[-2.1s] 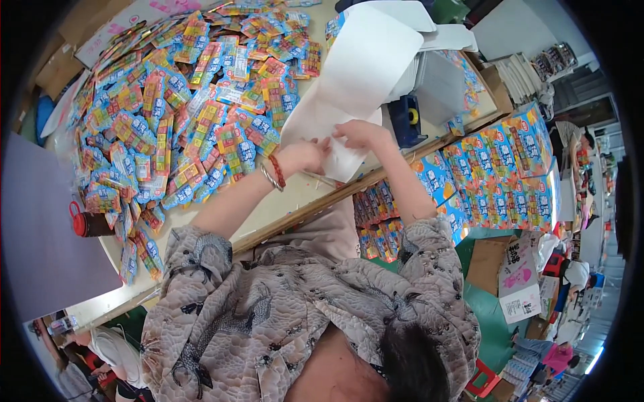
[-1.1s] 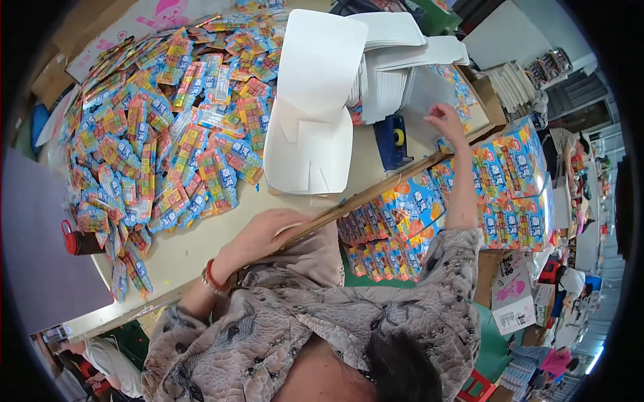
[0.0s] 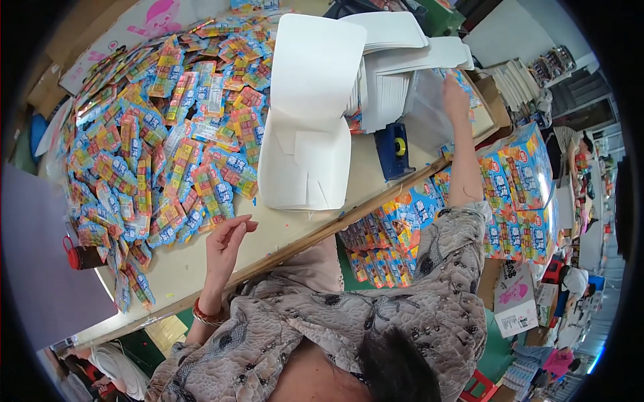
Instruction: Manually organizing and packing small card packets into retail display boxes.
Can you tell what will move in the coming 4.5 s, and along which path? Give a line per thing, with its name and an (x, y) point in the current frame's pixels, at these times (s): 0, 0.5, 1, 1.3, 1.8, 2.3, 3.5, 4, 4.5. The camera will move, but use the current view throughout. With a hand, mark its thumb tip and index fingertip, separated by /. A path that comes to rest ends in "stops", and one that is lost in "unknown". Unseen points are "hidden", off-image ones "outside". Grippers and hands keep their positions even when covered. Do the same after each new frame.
white cardboard display box with lid: (307, 139) (307, 139) (307, 139) (307, 139) (307, 139) (307, 139) (307, 139) (320, 142) (318, 145)
clear plastic sheet: (431, 100) (434, 104) (430, 102) (406, 87) (410, 83) (381, 34) (324, 154) (326, 168) hidden
left hand: (243, 227)/(249, 217) (274, 212)/(281, 200) (422, 151)/(431, 134) (416, 103)/(414, 92) (428, 70)/(418, 66) (317, 13)/(312, 20) (309, 124)/(311, 111) (316, 144)/(321, 126) (200, 230)/(185, 216)
right hand: (444, 89)/(446, 86) (449, 101)/(450, 98) (442, 108)/(444, 110) (435, 112)/(439, 111) (428, 116)/(432, 111) (427, 84)/(435, 77) (330, 171)/(337, 143) (323, 191)/(324, 174) (243, 209)/(251, 186)

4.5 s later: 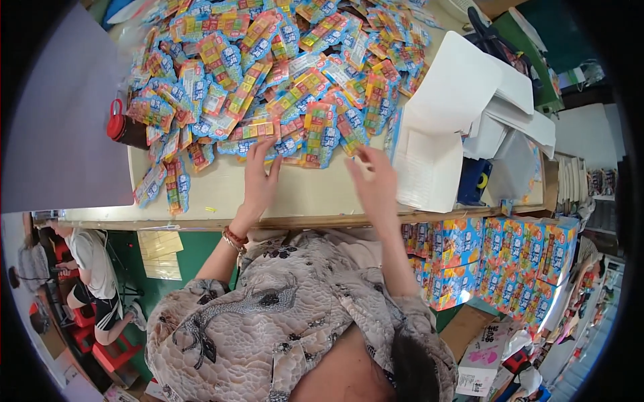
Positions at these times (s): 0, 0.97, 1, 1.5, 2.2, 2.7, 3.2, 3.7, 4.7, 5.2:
stack of colorful card packets: (320, 136) (340, 119) (337, 119) (340, 150) (275, 166) (282, 184) (267, 195) (261, 198) (281, 203) (267, 183)
left hand: (285, 160)/(279, 139) (274, 171)/(263, 149) (274, 172)/(262, 150) (271, 169)/(258, 156) (276, 187)/(267, 176) (274, 202)/(269, 172) (264, 197)/(250, 166) (253, 208)/(252, 188) (260, 211)/(269, 185) (259, 212)/(252, 180)
right hand: (349, 163)/(365, 147) (351, 122)/(365, 110) (350, 123)/(364, 111) (346, 157)/(357, 146) (284, 182)/(283, 150) (340, 136)/(356, 117) (300, 179)/(296, 172) (319, 168)/(300, 157) (298, 157)/(289, 140) (300, 164)/(298, 154)

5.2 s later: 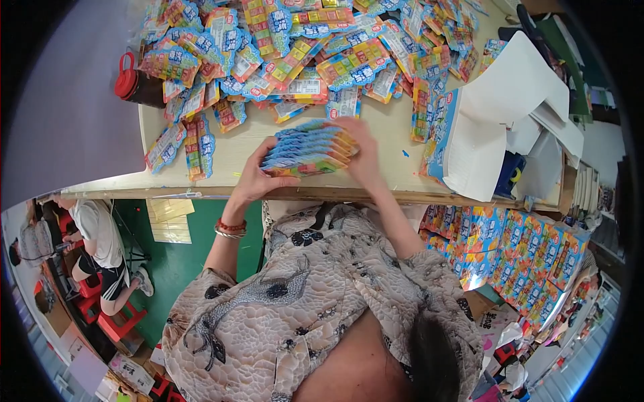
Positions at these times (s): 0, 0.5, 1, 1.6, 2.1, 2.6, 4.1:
stack of colorful card packets: (309, 151) (317, 155) (316, 159) (317, 163) (321, 167) (321, 167) (321, 152)
left hand: (294, 181)/(287, 145) (293, 174)/(296, 129) (299, 173)/(292, 132) (297, 180)/(296, 140) (296, 185)/(303, 129) (297, 183)/(303, 142) (307, 175)/(289, 122)
right hand: (343, 131)/(341, 120) (386, 85)/(386, 84) (340, 126)/(337, 121) (368, 111)/(378, 100) (331, 120)/(332, 108) (329, 112)/(316, 95) (332, 123)/(334, 130)

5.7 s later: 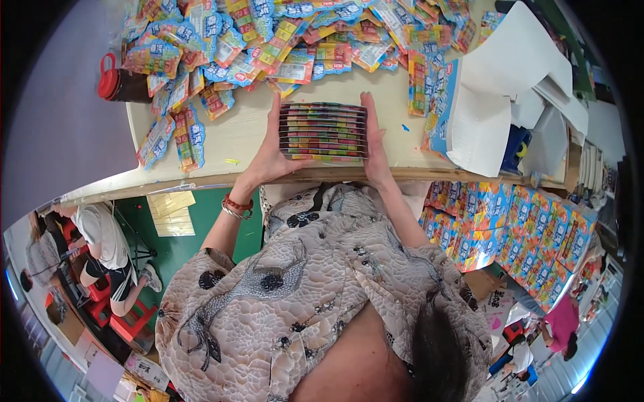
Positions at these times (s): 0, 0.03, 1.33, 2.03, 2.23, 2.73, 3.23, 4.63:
stack of colorful card packets: (323, 132) (323, 132) (321, 132) (322, 131) (322, 132) (322, 131) (319, 130) (469, 135)
right hand: (385, 126)/(369, 93) (387, 127)/(371, 92) (358, 128)/(355, 103) (358, 125)/(365, 101) (360, 124)/(365, 101) (361, 123)/(364, 101) (349, 162)/(358, 91) (474, 162)/(490, 122)

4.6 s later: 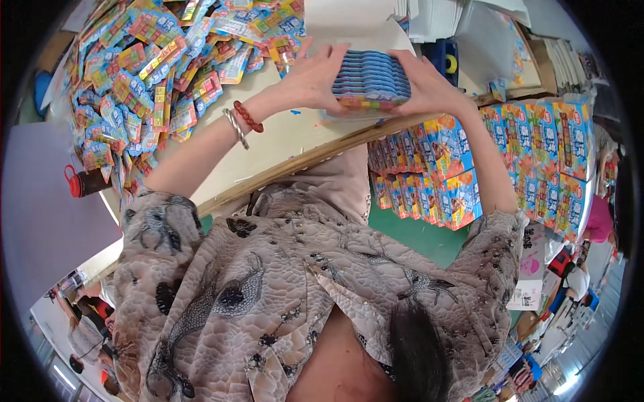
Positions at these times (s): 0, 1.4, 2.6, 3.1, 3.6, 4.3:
white cardboard display box with lid: (360, 50) (357, 51) (365, 34) (370, 32) stops
stack of colorful card packets: (370, 80) (376, 96) (367, 84) (356, 82) stops
stack of colorful card packets: hidden hidden hidden hidden (180, 42) (200, 135)
left hand: (344, 107)/(345, 48) (381, 138)/(371, 68) (367, 109)/(386, 69) (157, 137)/(143, 126) (144, 75)/(107, 84) (188, 141)/(168, 143)
right hand: (395, 105)/(388, 54) (393, 88)/(396, 77) (400, 42)/(418, 24) (194, 81)/(196, 56) (191, 28)/(195, 28) (209, 138)/(199, 109)

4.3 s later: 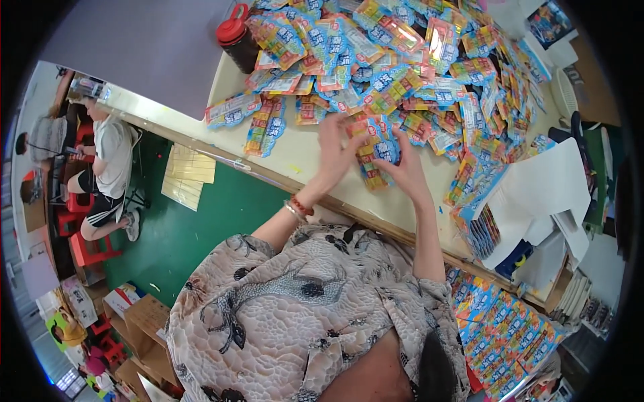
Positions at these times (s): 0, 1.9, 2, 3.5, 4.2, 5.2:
stack of colorful card packets: (374, 146) (354, 184) (353, 184) (374, 159) (345, 172) (364, 175)
left hand: (362, 137)/(344, 116) (335, 211)/(346, 170) (334, 209)/(343, 168) (327, 182)/(323, 178) (337, 178)/(324, 117) (348, 188)/(353, 159)
right hand: (379, 156)/(393, 129) (378, 177)/(372, 158) (377, 178)/(371, 159) (383, 172)/(392, 156) (355, 195)/(356, 157) (374, 193)/(399, 172)

